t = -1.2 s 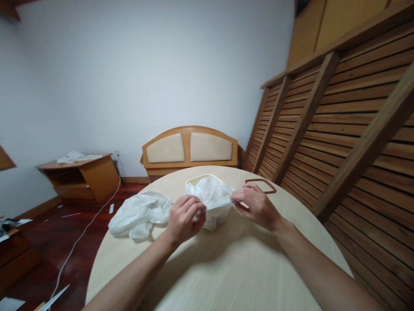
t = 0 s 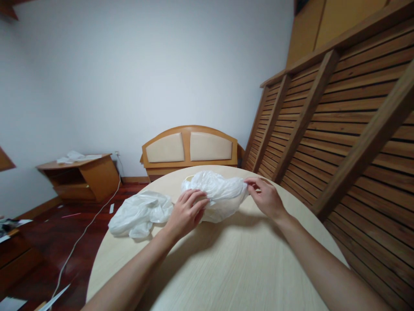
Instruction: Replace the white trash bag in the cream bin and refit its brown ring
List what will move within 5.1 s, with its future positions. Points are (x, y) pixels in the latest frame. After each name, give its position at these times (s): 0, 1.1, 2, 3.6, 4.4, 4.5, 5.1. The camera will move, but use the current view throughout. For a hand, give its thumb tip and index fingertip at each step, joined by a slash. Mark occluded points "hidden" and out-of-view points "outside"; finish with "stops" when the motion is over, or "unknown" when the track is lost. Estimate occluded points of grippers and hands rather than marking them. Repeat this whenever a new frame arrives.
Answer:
white plastic trash bag: (217, 195) (213, 190) (211, 188) (205, 189) (204, 182) (206, 181) (216, 186)
left hand: (202, 207)/(210, 201) (185, 193)/(187, 192) (172, 189)/(177, 185) (161, 184)/(164, 181) unknown
right hand: (249, 185)/(244, 183) (250, 188)/(245, 185) (249, 181)/(251, 179) (243, 185)/(248, 180) (248, 184)/(249, 183) (249, 182)/(253, 181) (246, 184)/(244, 182)

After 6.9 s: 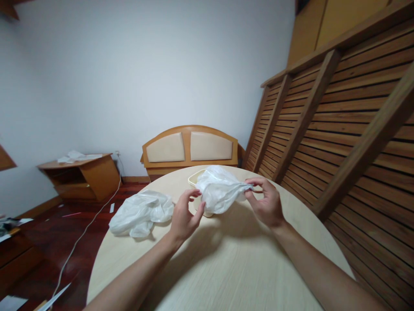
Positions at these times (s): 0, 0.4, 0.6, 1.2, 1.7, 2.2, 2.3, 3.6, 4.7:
left hand: (203, 203)/(200, 192) (197, 201)/(200, 200) (197, 201)/(199, 202) (203, 204)/(207, 202) (196, 200)/(201, 199) (206, 208)/(208, 201) (200, 205)/(207, 204) (207, 232)/(214, 231) (212, 224)/(217, 217)
right hand: (246, 188)/(245, 185) (249, 188)/(247, 187) (245, 194)/(242, 194) (236, 202)/(228, 191) (246, 194)/(239, 192) (247, 196)/(242, 196) (246, 198)/(242, 199) (256, 199)/(251, 200) (225, 217)/(222, 215)

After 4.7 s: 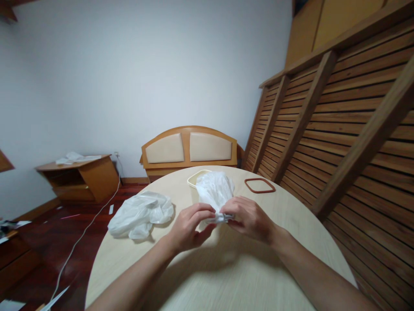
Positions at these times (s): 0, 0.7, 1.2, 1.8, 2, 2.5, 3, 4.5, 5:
white plastic trash bag: (215, 191) (224, 187) (226, 183) (227, 183) (226, 189) (228, 204) (220, 199) (217, 194) (220, 189)
small cream bin: (195, 183) (205, 200) (205, 203) (189, 185) (189, 186) (191, 186) (194, 187) (198, 184) (197, 189)
left hand: (212, 224)/(216, 217) (199, 199)/(197, 186) (201, 200)/(198, 197) (196, 203)/(198, 202) (197, 204)/(200, 204) (199, 206)/(201, 206) (203, 210)/(205, 210) (200, 204)/(200, 203) (199, 204)/(196, 201)
right hand: (225, 217)/(221, 215) (247, 190)/(241, 188) (257, 180)/(252, 178) (264, 176)/(261, 175) (257, 187)/(253, 186) (240, 200)/(239, 190) (223, 215)/(226, 182) (228, 204)/(226, 192) (243, 188)/(240, 189)

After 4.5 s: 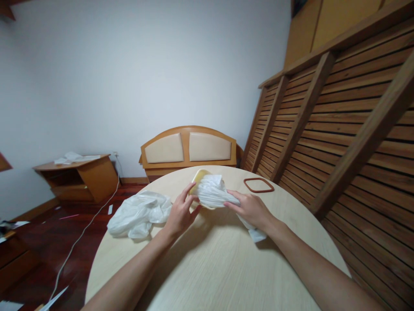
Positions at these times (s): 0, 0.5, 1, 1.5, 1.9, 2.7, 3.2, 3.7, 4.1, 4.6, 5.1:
white plastic trash bag: (215, 193) (218, 188) (222, 188) (228, 209) (232, 225) (220, 232) (223, 242) (212, 229) (211, 218) (216, 225) (206, 226)
left hand: (198, 203)/(199, 202) (197, 203)/(195, 200) (195, 201)/(192, 199) (192, 200)/(189, 197) (194, 198)/(187, 194) (194, 198)/(193, 186) (234, 237)/(217, 197) (207, 224)/(214, 212) (199, 226)/(209, 209) (221, 228)/(221, 211) (209, 231)/(218, 229)
right hand: (226, 203)/(224, 192) (241, 187)/(238, 188) (247, 182)/(244, 179) (240, 190)/(235, 187) (234, 201)/(225, 198) (224, 213)/(211, 199) (226, 218)/(210, 204) (230, 213)/(220, 207) (246, 203)/(230, 197) (227, 249)/(213, 200) (230, 226)/(226, 228)

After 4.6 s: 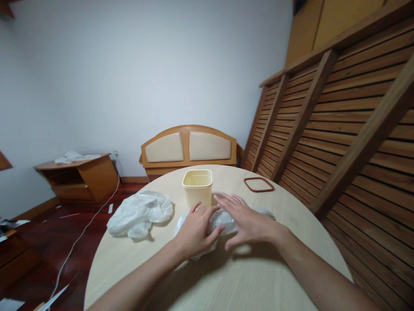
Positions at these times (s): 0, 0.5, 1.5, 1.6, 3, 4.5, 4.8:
white plastic trash bag: (217, 225) (206, 225) (177, 224) (175, 225) (169, 225) (184, 233) (185, 231)
left hand: (221, 228)/(222, 211) (210, 230)/(218, 229) (220, 228)/(220, 205) (219, 225)/(223, 207) (217, 226)/(210, 228) (207, 207)/(207, 202) (212, 219)/(218, 208)
right hand: (228, 248)/(214, 199) (231, 226)/(226, 228) (235, 217)/(230, 219) (229, 222)/(223, 221) (220, 224)/(210, 216) (215, 221)/(212, 221) (217, 224)/(215, 226)

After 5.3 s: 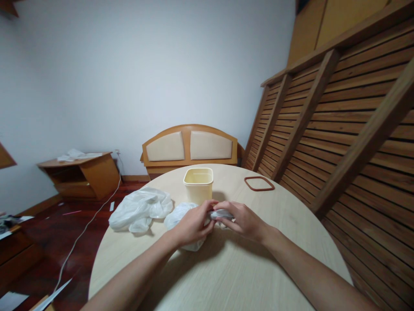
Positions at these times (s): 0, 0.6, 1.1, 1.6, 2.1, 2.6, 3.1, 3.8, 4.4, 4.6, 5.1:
white plastic trash bag: (186, 225) (193, 234) (193, 234) (194, 235) (196, 234) (197, 235) (196, 238) (198, 237) (202, 237) stops
left hand: (215, 223)/(219, 206) (213, 217)/(216, 201) (213, 226)/(218, 201) (214, 215)/(215, 194) (215, 207)/(214, 202) (215, 207)/(210, 207) (212, 205)/(205, 207) (207, 206)/(203, 207) (211, 209)/(214, 209) (216, 211)/(215, 209) (216, 209)/(213, 203)
right hand: (218, 220)/(214, 213) (217, 220)/(212, 206) (222, 208)/(218, 206) (221, 211)/(216, 208) (221, 209)/(221, 199) (218, 210)/(217, 203) (219, 217)/(215, 215) (218, 214)/(215, 212) (216, 212)/(214, 207) (218, 209)/(218, 205) (218, 208)/(215, 203)

